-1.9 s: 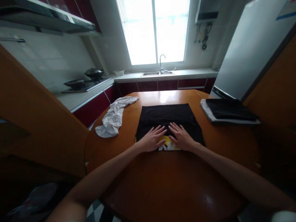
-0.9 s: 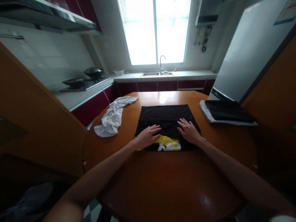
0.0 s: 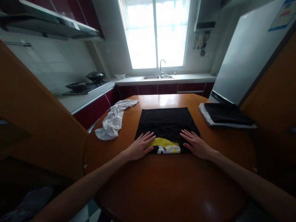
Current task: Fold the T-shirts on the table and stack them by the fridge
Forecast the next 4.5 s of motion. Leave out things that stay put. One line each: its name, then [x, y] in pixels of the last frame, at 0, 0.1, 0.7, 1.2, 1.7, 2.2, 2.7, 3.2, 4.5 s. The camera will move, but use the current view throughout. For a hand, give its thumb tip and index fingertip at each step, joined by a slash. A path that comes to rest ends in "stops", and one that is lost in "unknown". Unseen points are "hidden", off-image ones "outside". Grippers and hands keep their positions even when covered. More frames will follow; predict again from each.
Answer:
black T-shirt with yellow and white print: [166, 130] [166, 130] [167, 131] [167, 130] [167, 138] [170, 142] [168, 139] stops
left hand: [153, 147]/[156, 136] [148, 149]/[152, 138] [136, 151]/[146, 147] [138, 150]/[146, 146] [129, 158]/[136, 158] [140, 128]/[140, 127] [143, 126]/[142, 127] [155, 130]/[156, 124] [164, 140]/[165, 131]
right hand: [184, 143]/[179, 133] [189, 146]/[184, 135] [203, 149]/[194, 145] [203, 148]/[195, 145] [210, 155]/[206, 155] [195, 124]/[194, 126] [189, 123]/[189, 124] [179, 127]/[178, 122] [173, 136]/[173, 126]

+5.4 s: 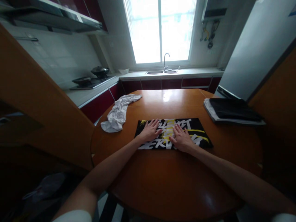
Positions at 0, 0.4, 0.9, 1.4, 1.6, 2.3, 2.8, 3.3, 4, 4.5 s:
black T-shirt with yellow and white print: [172, 134] [172, 134] [172, 134] [172, 134] [172, 134] [172, 134] [171, 134] [171, 133] [162, 133] [161, 134]
right hand: [170, 137]/[173, 127] [179, 126]/[183, 120] [176, 128]/[177, 120] [175, 127]/[177, 120] [180, 123]/[183, 118] [182, 123]/[185, 117] [196, 121]/[199, 121] [194, 126]/[196, 127] [173, 126]/[173, 122] [183, 122]/[181, 118]

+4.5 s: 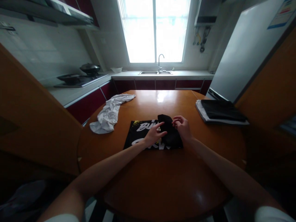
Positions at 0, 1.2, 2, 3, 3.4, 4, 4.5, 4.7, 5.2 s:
black T-shirt with yellow and white print: [154, 134] [143, 135] [146, 135] [146, 135] [146, 135] [144, 135] stops
left hand: [168, 132]/[165, 122] [135, 134]/[137, 125] [144, 138]/[145, 127] [148, 128]/[149, 121] [147, 127]/[149, 121] [133, 120]/[131, 120] [138, 123]/[134, 121] [138, 122]/[135, 119] [138, 119]/[134, 112]
right hand: [176, 123]/[173, 119] [157, 146]/[148, 141] [157, 160]/[148, 146] [152, 126]/[153, 119] [147, 136]/[148, 125] [149, 135]/[149, 128] [157, 126]/[156, 123] [157, 126]/[156, 123] [157, 126]/[159, 119]

